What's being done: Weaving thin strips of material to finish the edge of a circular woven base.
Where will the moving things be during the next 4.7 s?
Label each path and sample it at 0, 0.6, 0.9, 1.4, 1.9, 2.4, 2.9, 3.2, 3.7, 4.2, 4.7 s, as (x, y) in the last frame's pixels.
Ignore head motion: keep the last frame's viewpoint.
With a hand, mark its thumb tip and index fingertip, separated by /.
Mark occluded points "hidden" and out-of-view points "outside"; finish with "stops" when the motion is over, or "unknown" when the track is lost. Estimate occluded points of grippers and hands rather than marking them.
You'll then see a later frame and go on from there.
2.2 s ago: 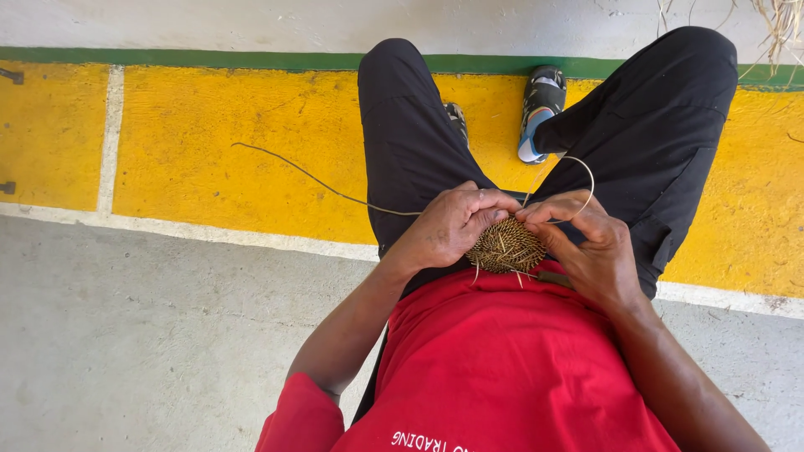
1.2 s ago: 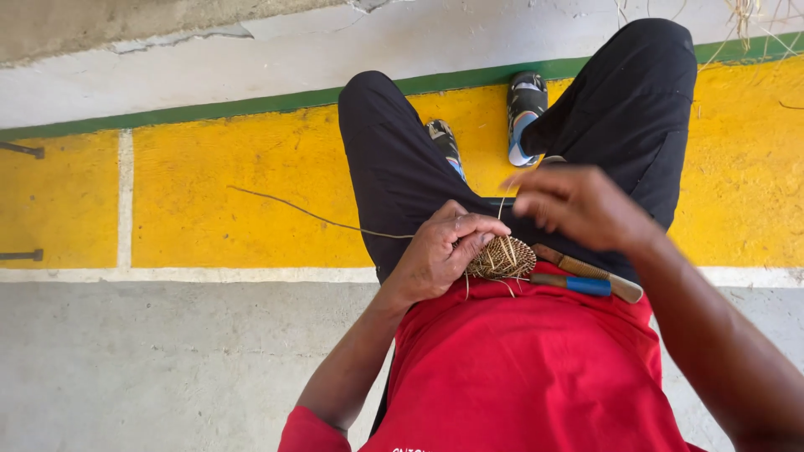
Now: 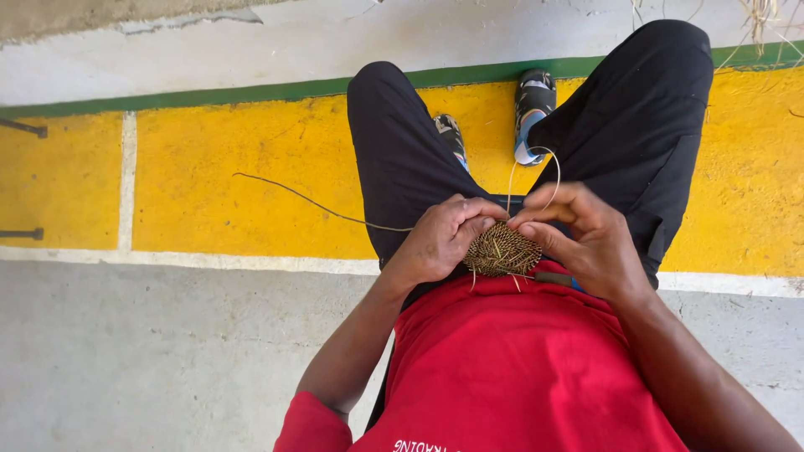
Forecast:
round woven base: (504, 250) (502, 250) (510, 262) (521, 268) (524, 260) (500, 240) (484, 250) (480, 254) (487, 259) (493, 252) (499, 246)
thin pale weaving strip: (548, 151) (550, 173) (544, 274) (525, 188) (516, 189) (486, 181) (535, 247) (540, 226) (550, 191) (557, 171) (570, 196)
left hand: (492, 219)/(502, 212) (492, 222)/(503, 213) (498, 243)/(512, 229) (502, 258)/(518, 249) (502, 243)/(518, 236) (477, 229)/(488, 214) (460, 287)/(446, 286) (468, 268)/(456, 254) (474, 248)/(448, 248) (489, 238)/(493, 229) (492, 227)/(512, 213)
right hand: (529, 228)/(531, 204) (522, 224)/(521, 218) (532, 258)/(521, 249) (542, 157)/(538, 156) (516, 146)/(543, 165) (528, 202)/(527, 193) (513, 278)/(517, 262) (512, 277)/(516, 261) (513, 265)/(518, 259) (517, 218)/(508, 218) (644, 157)/(618, 176)

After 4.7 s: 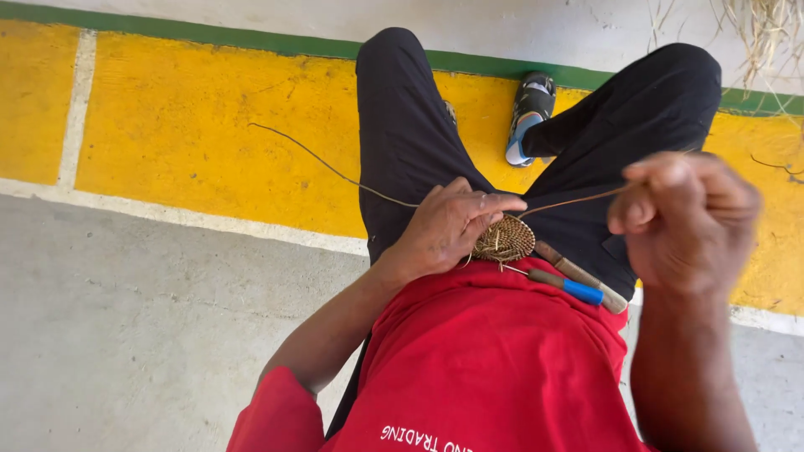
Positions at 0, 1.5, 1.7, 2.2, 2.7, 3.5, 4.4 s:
thin pale weaving strip: (590, 197) (515, 260) (507, 259) (513, 237) (531, 161) (548, 176) (535, 208)
left hand: (499, 218)/(521, 207) (497, 222)/(515, 214) (493, 225)/(511, 217) (497, 222)/(514, 219) (503, 211)/(504, 195) (501, 213)/(512, 205) (499, 214)/(511, 204)
right hand: (672, 168)/(643, 184) (528, 205)/(523, 188) (515, 213)/(512, 205) (523, 189)/(522, 193) (558, 94)/(552, 114) (533, 220)/(534, 213) (512, 230)/(514, 218)

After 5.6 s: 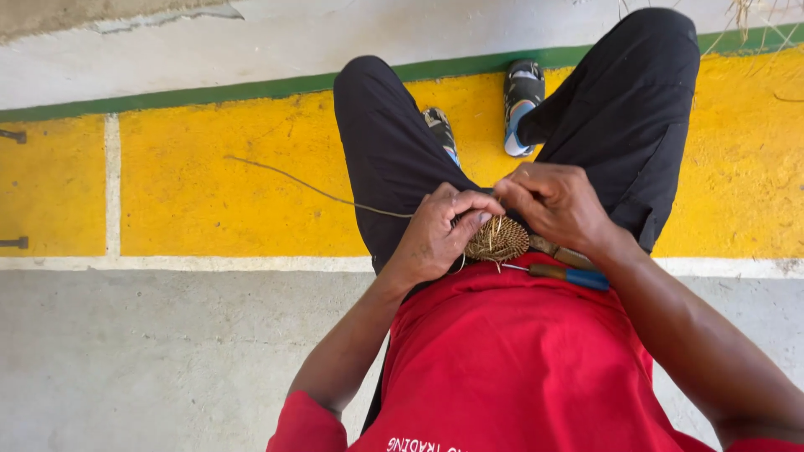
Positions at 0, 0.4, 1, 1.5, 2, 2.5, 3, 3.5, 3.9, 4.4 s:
round woven base: (496, 240) (499, 244) (498, 240) (498, 239) (496, 242) (496, 247) (503, 253) (510, 255) (509, 252) (500, 241)
thin pale weaving strip: (496, 226) (493, 185) (525, 176) (533, 176) (528, 190) (526, 201) (510, 264) (521, 209) (507, 220) (488, 193)
left hand: (487, 215)/(498, 208) (492, 221)/(501, 216) (490, 213)/(502, 205) (491, 214)/(505, 204) (495, 212)/(504, 201) (493, 218)/(504, 205) (492, 239)/(489, 224) (502, 244)/(504, 241) (503, 236)/(502, 232) (486, 222)/(485, 217)
right hand: (501, 197)/(501, 198) (484, 110)/(505, 126) (522, 232)/(524, 214) (520, 216)/(518, 208) (512, 222)/(509, 211) (508, 230)/(508, 221) (505, 233)/(491, 222) (541, 174)/(534, 168) (501, 183)/(529, 195) (498, 136)/(513, 153)

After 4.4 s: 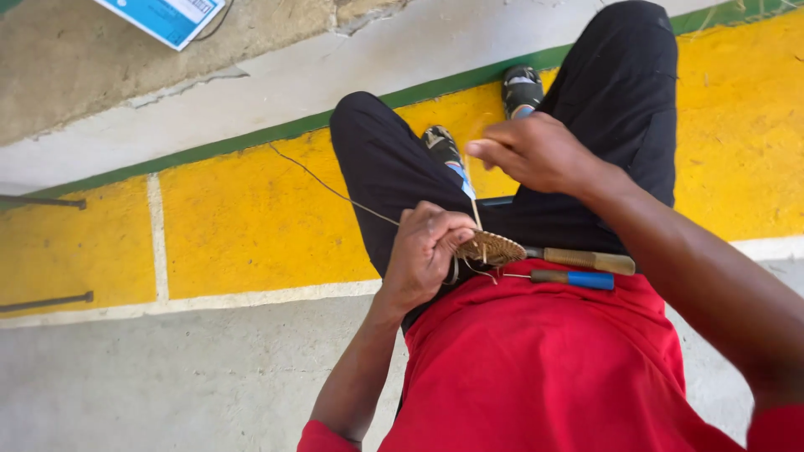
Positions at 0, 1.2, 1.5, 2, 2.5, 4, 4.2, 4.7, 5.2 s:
round woven base: (489, 247) (453, 259) (456, 255) (453, 262) (459, 268) (465, 263) (463, 267) (469, 258) (466, 259)
thin pale weaving strip: (474, 203) (438, 229) (453, 212) (499, 199) (504, 219) (544, 209) (540, 216) (539, 189) (529, 194)
left hand: (471, 232)/(471, 227) (449, 268)/(436, 263) (455, 259)/(436, 254) (437, 276)/(427, 261) (422, 269)/(425, 264) (451, 277)/(445, 263) (453, 270)/(441, 262) (458, 254)/(429, 254) (465, 272)/(451, 254)
right hand: (472, 150)/(492, 162) (473, 274)/(472, 255) (473, 263)/(470, 250) (484, 264)/(480, 247) (497, 266)/(489, 258) (499, 272)/(479, 264) (501, 276)/(481, 269) (499, 252)/(481, 246) (491, 266)/(474, 253)

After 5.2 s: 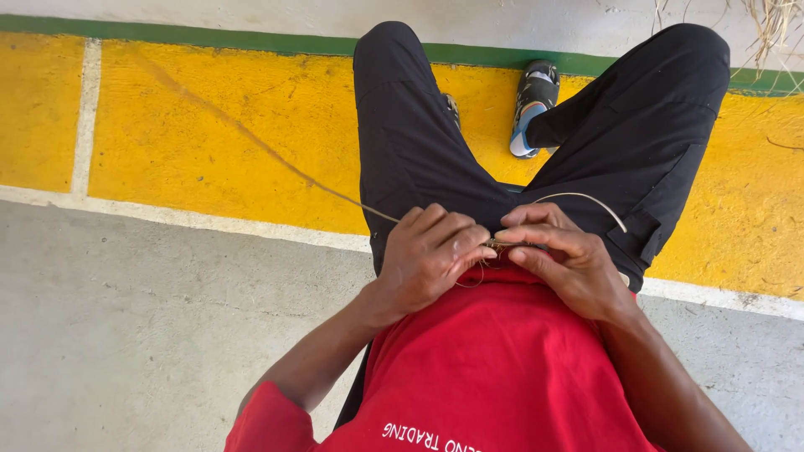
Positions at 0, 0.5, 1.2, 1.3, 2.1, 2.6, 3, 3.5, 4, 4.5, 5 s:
round woven base: (494, 244) (490, 245) (484, 247) (481, 250) (504, 236) (492, 223) (497, 216) (506, 222) (512, 224) (507, 205) (498, 214)
thin pale weaving strip: (580, 195) (528, 225) (510, 212) (508, 217) (541, 141) (547, 130) (544, 119) (557, 145) (559, 174) (603, 141) (582, 156)
blue-handled awl: hidden hidden hidden hidden (566, 275) (563, 277) (576, 263) (548, 256) (549, 263) (551, 234) (548, 249)
left hand: (492, 257)/(485, 235) (482, 271)/(480, 253) (467, 255)/(466, 252) (463, 247)/(461, 246) (503, 211)/(502, 207) (493, 210)/(480, 199) (502, 204)/(490, 190) (508, 218)/(493, 210) (507, 234)/(495, 226) (494, 230)/(475, 217) (502, 222)/(504, 206)
right hand: (514, 258)/(501, 240) (512, 264)/(515, 245) (510, 266)/(499, 253) (508, 267)/(498, 255) (514, 187)/(512, 199) (548, 290)/(550, 259) (561, 274)/(572, 232) (536, 265)/(527, 227) (534, 268)/(520, 234) (552, 239)/(535, 206) (547, 248)/(524, 222)

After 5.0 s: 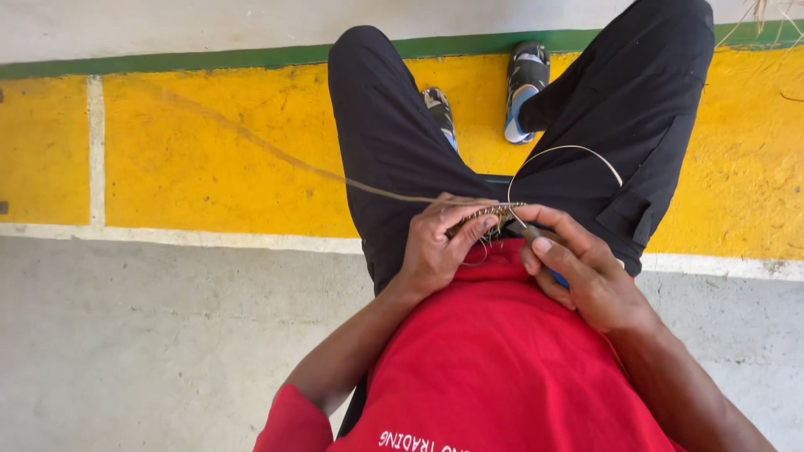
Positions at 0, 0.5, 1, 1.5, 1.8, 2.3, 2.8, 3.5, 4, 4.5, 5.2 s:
round woven base: (487, 213) (494, 218) (493, 214) (502, 215) (501, 216) (506, 209) (513, 211) (514, 212) (519, 219) (518, 212) (523, 209)
thin pale weaving strip: (565, 147) (566, 153) (570, 153) (582, 162) (583, 150) (586, 146) (593, 157) (595, 153) (599, 167) (602, 154) (601, 156)
blue-handled awl: (540, 244) (544, 251) (542, 246) (547, 251) (547, 252) (545, 244) (549, 243) (547, 251) (555, 259) (550, 253) (563, 262)
left hand: (492, 220)/(493, 204) (489, 229)/(493, 217) (498, 224)/(500, 212) (507, 223)/(508, 210) (506, 226)/(507, 213) (507, 220)/(508, 204) (514, 222)/(514, 204) (512, 223)/(514, 204) (516, 232)/(518, 212) (511, 225)/(513, 204) (514, 229)/(521, 203)
right hand: (540, 243)/(516, 218) (529, 258)/(522, 220) (529, 254)/(519, 214) (531, 259)/(520, 219) (529, 262)/(524, 221) (535, 252)/(526, 214) (540, 250)/(531, 212) (536, 261)/(529, 217) stops

